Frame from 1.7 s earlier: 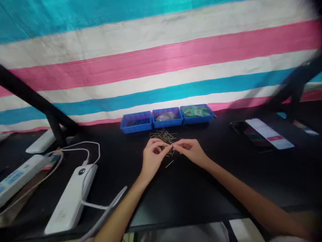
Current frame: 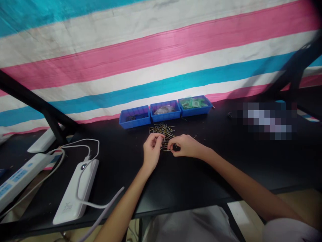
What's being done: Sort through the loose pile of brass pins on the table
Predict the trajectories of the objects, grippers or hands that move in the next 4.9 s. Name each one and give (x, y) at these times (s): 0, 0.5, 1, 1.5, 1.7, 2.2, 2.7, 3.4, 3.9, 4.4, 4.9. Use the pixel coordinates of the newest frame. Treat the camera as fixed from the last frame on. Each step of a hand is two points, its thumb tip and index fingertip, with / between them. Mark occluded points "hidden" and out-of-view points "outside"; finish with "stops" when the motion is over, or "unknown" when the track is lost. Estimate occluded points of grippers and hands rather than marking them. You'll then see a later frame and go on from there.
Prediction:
thin brass pin: (169, 150) (171, 136) (172, 139) (170, 139) (170, 138) hidden hidden hidden hidden hidden hidden
thin brass pin: hidden hidden hidden hidden hidden hidden hidden (168, 137) (170, 137) (170, 136) (148, 119)
left hand: (162, 137)/(165, 138) (171, 140)/(171, 137) (172, 140)/(172, 141) (171, 140)/(171, 142) (171, 141)/(170, 142) (167, 137)/(166, 138) (167, 138)/(168, 137) (167, 137)/(168, 137) (174, 144)/(173, 143) (168, 139)/(169, 138) (154, 134)/(158, 133)
right hand: (175, 152)/(170, 151) (173, 140)/(174, 130) (172, 144)/(170, 132) (172, 144)/(167, 139) (172, 145)/(167, 142) (209, 111)/(227, 103) (188, 118)/(184, 119) (171, 140)/(169, 142) (172, 137)/(169, 137) (171, 136)/(170, 137) (148, 119)/(146, 117)

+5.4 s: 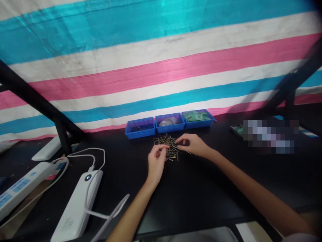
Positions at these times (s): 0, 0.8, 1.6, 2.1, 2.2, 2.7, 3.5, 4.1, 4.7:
thin brass pin: hidden hidden (180, 152) (176, 150) (177, 152) (175, 152) (172, 143) hidden hidden
left hand: (166, 148)/(169, 148) (171, 149)/(172, 148) (182, 158)/(181, 156) (175, 152)/(174, 150) (176, 152)/(175, 152) (175, 152)/(173, 152) (162, 145)/(161, 142) (157, 148)/(156, 145) (167, 152)/(167, 151)
right hand: (179, 147)/(176, 143) (187, 149)/(182, 144) (181, 150)/(177, 150) (179, 152)/(176, 150) (178, 155)/(175, 154) (176, 156)/(174, 157) (175, 144)/(171, 142) (159, 138)/(155, 133) (184, 156)/(181, 145)

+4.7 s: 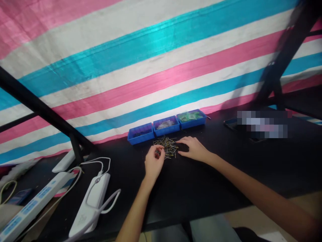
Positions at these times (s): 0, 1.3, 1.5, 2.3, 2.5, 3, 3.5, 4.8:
thin brass pin: hidden (168, 156) (168, 156) (174, 158) (174, 159) (174, 158) (173, 156) (174, 149)
left hand: (163, 150)/(164, 149) (167, 160)/(161, 156) (166, 161)/(162, 157) (173, 159)/(170, 158) (173, 159)/(172, 158) (173, 160)/(173, 159) (172, 156)/(173, 156) (173, 151)/(172, 152)
right hand: (180, 152)/(176, 143) (180, 151)/(176, 150) (180, 151)/(175, 150) (177, 160)/(175, 159) (177, 159)/(176, 160) (178, 158)/(177, 159) (177, 157)/(177, 158) (177, 150)/(176, 151)

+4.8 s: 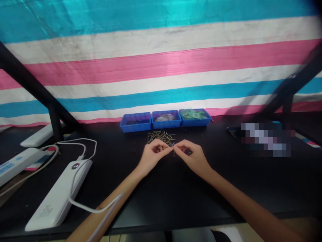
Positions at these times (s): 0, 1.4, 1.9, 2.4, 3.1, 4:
thin brass pin: hidden hidden (153, 148) (158, 150) (166, 143) (164, 145)
left hand: (172, 150)/(169, 150) (181, 172)/(185, 164) (184, 176)/(187, 169) (180, 176)/(176, 178) (166, 146)/(165, 143) (164, 146)/(164, 146)
right hand: (176, 148)/(175, 150) (150, 129)/(148, 128) (157, 149)/(154, 149) (162, 150)/(161, 150) (164, 146)/(169, 142) (164, 150)/(165, 143)

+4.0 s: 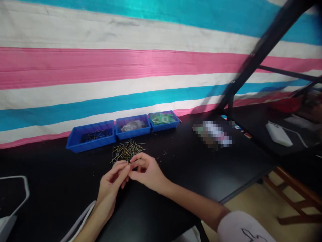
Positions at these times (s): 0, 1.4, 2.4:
left hand: (130, 169)/(131, 166) (137, 174)/(136, 170) (130, 169)/(130, 168)
right hand: (129, 176)/(131, 164) (131, 167)/(128, 164) (128, 174)/(129, 178)

